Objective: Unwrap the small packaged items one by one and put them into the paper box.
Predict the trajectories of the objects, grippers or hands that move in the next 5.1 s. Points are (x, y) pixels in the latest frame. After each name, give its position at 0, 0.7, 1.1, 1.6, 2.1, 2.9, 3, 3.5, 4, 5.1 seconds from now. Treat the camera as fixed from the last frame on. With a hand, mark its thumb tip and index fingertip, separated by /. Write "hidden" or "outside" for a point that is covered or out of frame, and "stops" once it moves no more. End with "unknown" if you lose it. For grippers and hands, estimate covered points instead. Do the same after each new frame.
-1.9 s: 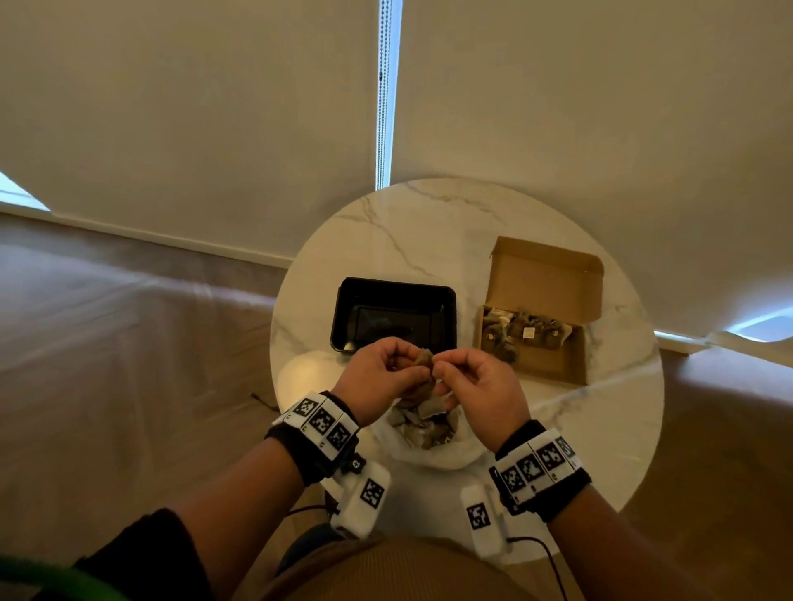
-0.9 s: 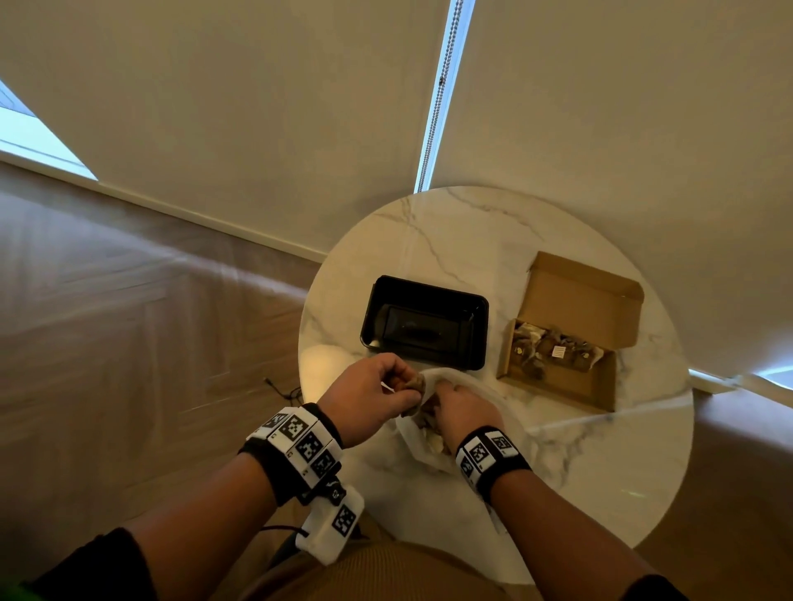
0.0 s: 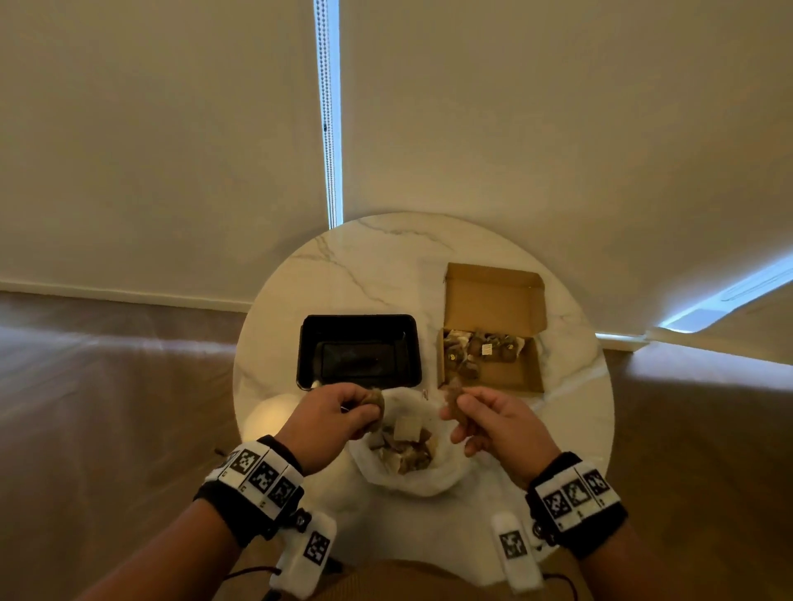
brown tea bag: (374, 404) (446, 380) (440, 367) (426, 341) (425, 341) (442, 378) (446, 384) (442, 371) (447, 364) (498, 347)
left hand: (375, 409)/(379, 412) (449, 380)/(454, 384) (444, 357)/(438, 362) (416, 335)/(427, 332) (415, 332)/(425, 332) (436, 374)/(447, 375) (440, 379)/(452, 379) (439, 374)/(451, 375) (443, 377)/(448, 373) (416, 416)/(416, 410)
right hand: (461, 402)/(448, 399) (451, 390)/(464, 386) (451, 388)/(437, 342) (428, 403)/(417, 392) (460, 385)/(452, 377) (468, 378)/(467, 375) (467, 375)/(464, 374) (453, 366)/(451, 365) (456, 354)/(459, 356) (498, 350)/(501, 344)

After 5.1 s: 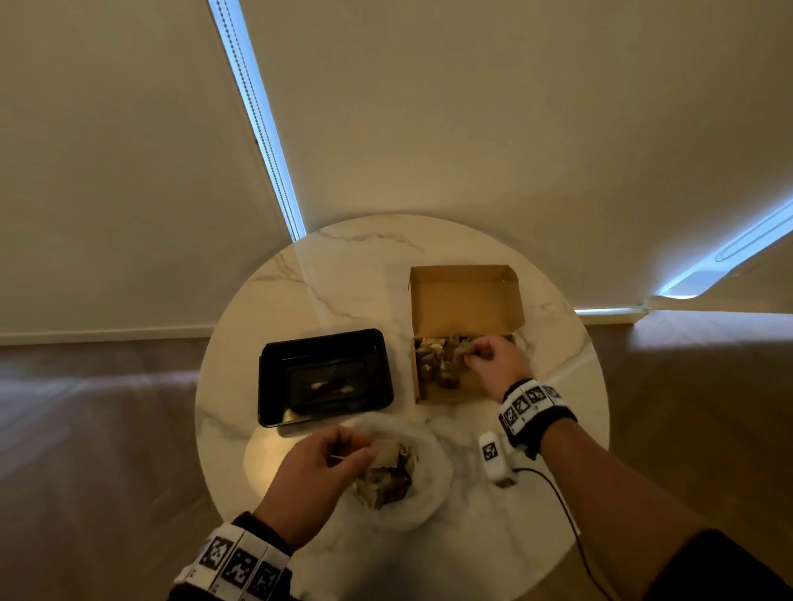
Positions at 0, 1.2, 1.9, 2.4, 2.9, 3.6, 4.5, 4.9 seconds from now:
brown tea bag: (465, 353) (433, 387) hidden hidden (426, 383) (423, 370) (429, 384) (429, 384)
left hand: (370, 452)/(369, 445) (347, 467)/(347, 461) (333, 469)/(334, 466) (329, 471)/(332, 468) (335, 473)/(337, 472) (339, 475)/(338, 471) (363, 468)/(369, 466) (392, 474)/(386, 442)
right hand: (464, 357)/(468, 349) (437, 399)/(425, 368) (441, 387)/(437, 385) (427, 377)/(419, 376) (421, 365)/(421, 367) (426, 377)/(419, 354) (427, 446)/(440, 433) (427, 471)/(433, 442)

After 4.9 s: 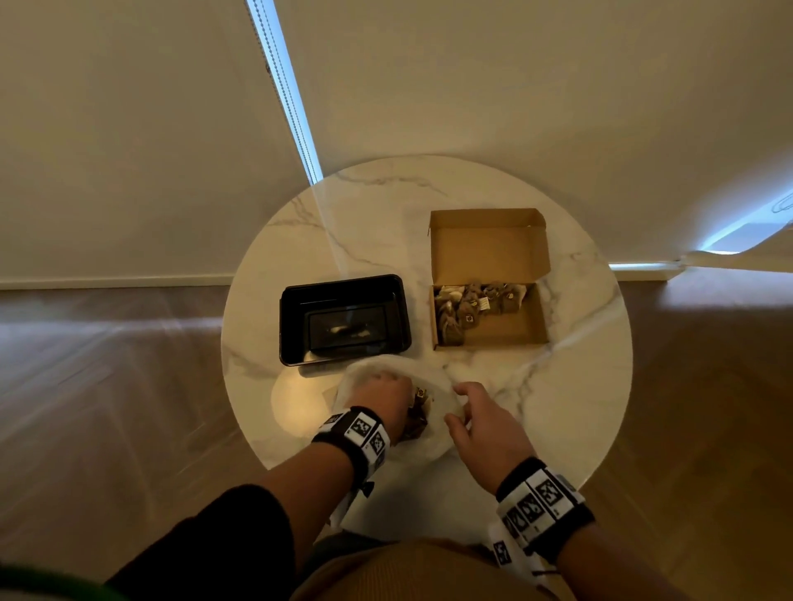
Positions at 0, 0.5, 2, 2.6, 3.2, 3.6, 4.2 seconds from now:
cream tea bag: hidden hidden (339, 403) (311, 438) (358, 407) (394, 399) (370, 401)
cream tea bag: hidden hidden hidden hidden (399, 401) (417, 404) (444, 393)
left hand: (411, 415)/(406, 385) (400, 396)/(404, 396) (332, 401)/(331, 405) (304, 434)/(303, 437) (360, 407)/(357, 410) (394, 394)/(394, 397) (373, 391)/(373, 386)
right hand: (446, 412)/(453, 386) (457, 415)/(458, 390) (392, 403)/(387, 399) (361, 433)/(372, 428) (415, 407)/(414, 399) (428, 408)/(426, 392) (458, 396)/(444, 388)

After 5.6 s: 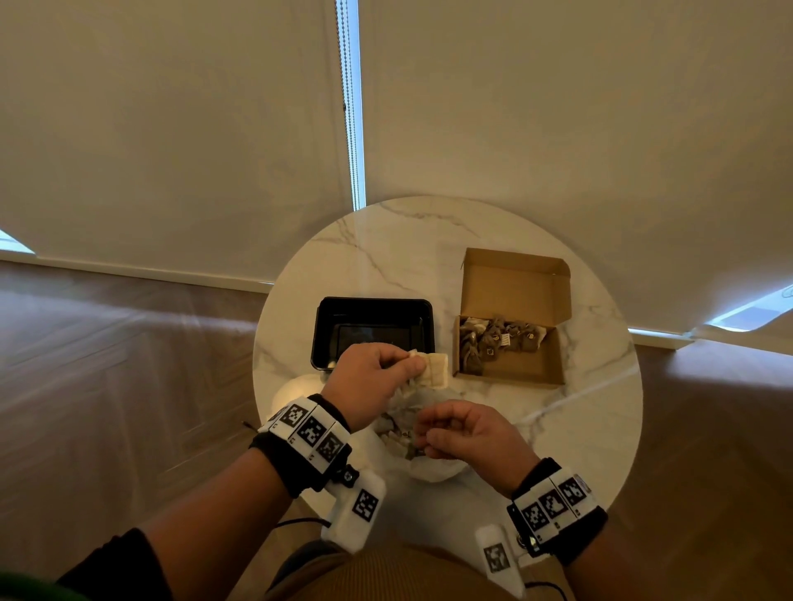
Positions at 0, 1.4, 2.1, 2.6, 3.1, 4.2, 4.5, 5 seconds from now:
cream tea bag: (429, 369) (434, 405) (467, 392) hidden hidden (528, 342) stops
left hand: (422, 359)/(421, 373) (441, 380)/(431, 398) (464, 389)/(472, 373) unknown
right hand: (431, 436)/(420, 418) (438, 406)/(439, 389) (477, 397)/(482, 387) (460, 453)/(465, 452) (442, 524)/(444, 487) (385, 436)/(392, 439) (387, 441)/(390, 437) (422, 431)/(424, 431)

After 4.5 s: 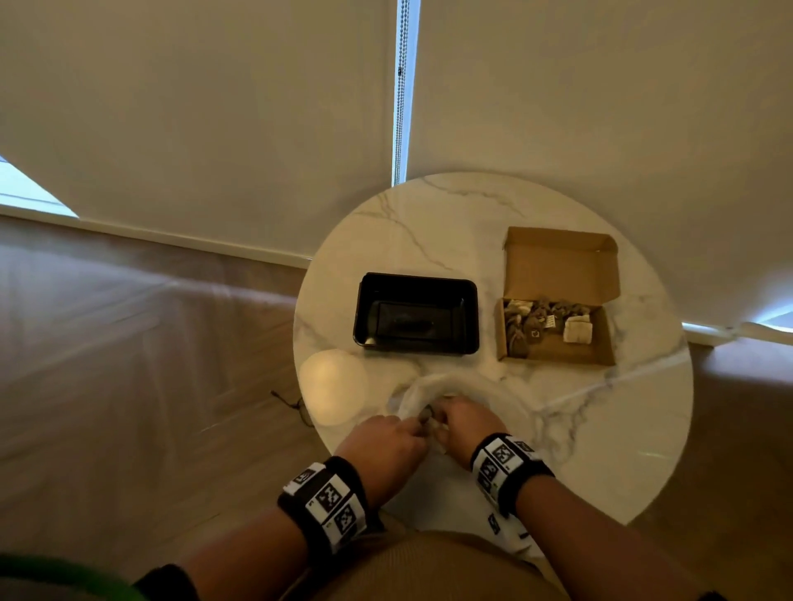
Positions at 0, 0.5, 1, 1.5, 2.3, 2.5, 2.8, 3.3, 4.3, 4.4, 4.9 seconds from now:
cream tea bag: hidden (459, 421) (481, 404) (475, 385) (499, 369) (504, 370) (521, 356) (499, 383) (454, 359) (438, 368) (401, 392)
left hand: (415, 455)/(415, 454) (423, 445)/(427, 431) (484, 407)/(483, 377) (465, 379)/(463, 379) (443, 356)/(450, 361) (461, 390)/(466, 384) (476, 401)/(483, 404) (504, 366)/(505, 372) (443, 367)/(449, 374) (429, 374)/(437, 378) (396, 398)/(398, 394)
right hand: (430, 421)/(431, 418) (470, 414)/(473, 414) (491, 407)/(492, 404) (484, 380)/(484, 371) (505, 375)/(506, 362) (511, 374)/(514, 368) (526, 359)/(533, 360) (483, 394)/(485, 392) (469, 370)/(467, 375) (453, 392)/(454, 399) (444, 405)/(445, 404)

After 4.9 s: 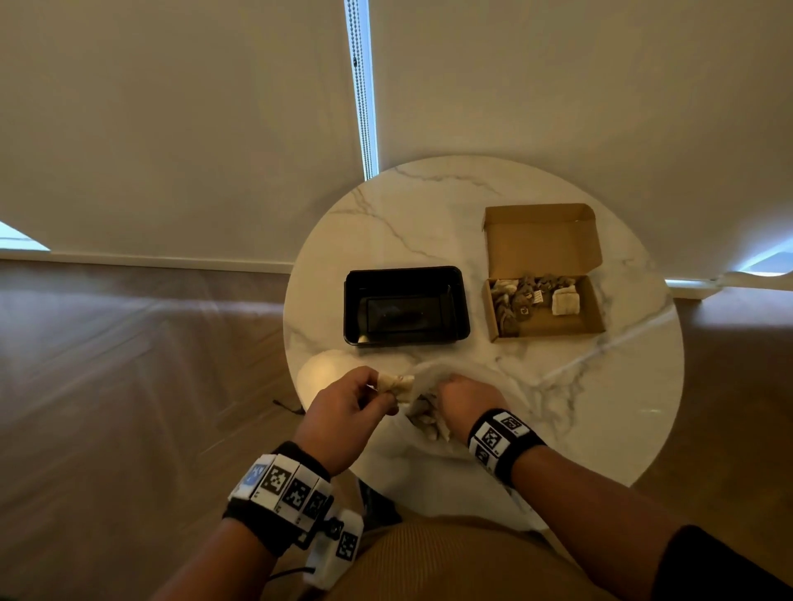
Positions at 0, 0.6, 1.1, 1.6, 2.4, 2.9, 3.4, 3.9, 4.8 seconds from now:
cream tea bag: (395, 387) (406, 377) (470, 369) (481, 357) (541, 305) (544, 299) stops
cream tea bag: hidden (479, 391) (497, 372) hidden hidden hidden hidden hidden hidden
left hand: (392, 393)/(393, 389) (401, 386)/(400, 387) (473, 367)/(463, 380) (475, 364)/(464, 352) (439, 388)/(432, 383) (441, 393)/(436, 389) (469, 405)/(477, 404) (481, 424)/(494, 412) (468, 388)/(466, 387)
right hand: (443, 392)/(443, 391) (490, 381)/(485, 392) (506, 354)/(494, 361) (485, 372)/(482, 360) (545, 305)/(545, 300) (547, 298)/(558, 290) (521, 369)/(523, 364) (516, 416)/(519, 388) (504, 395)/(507, 377)

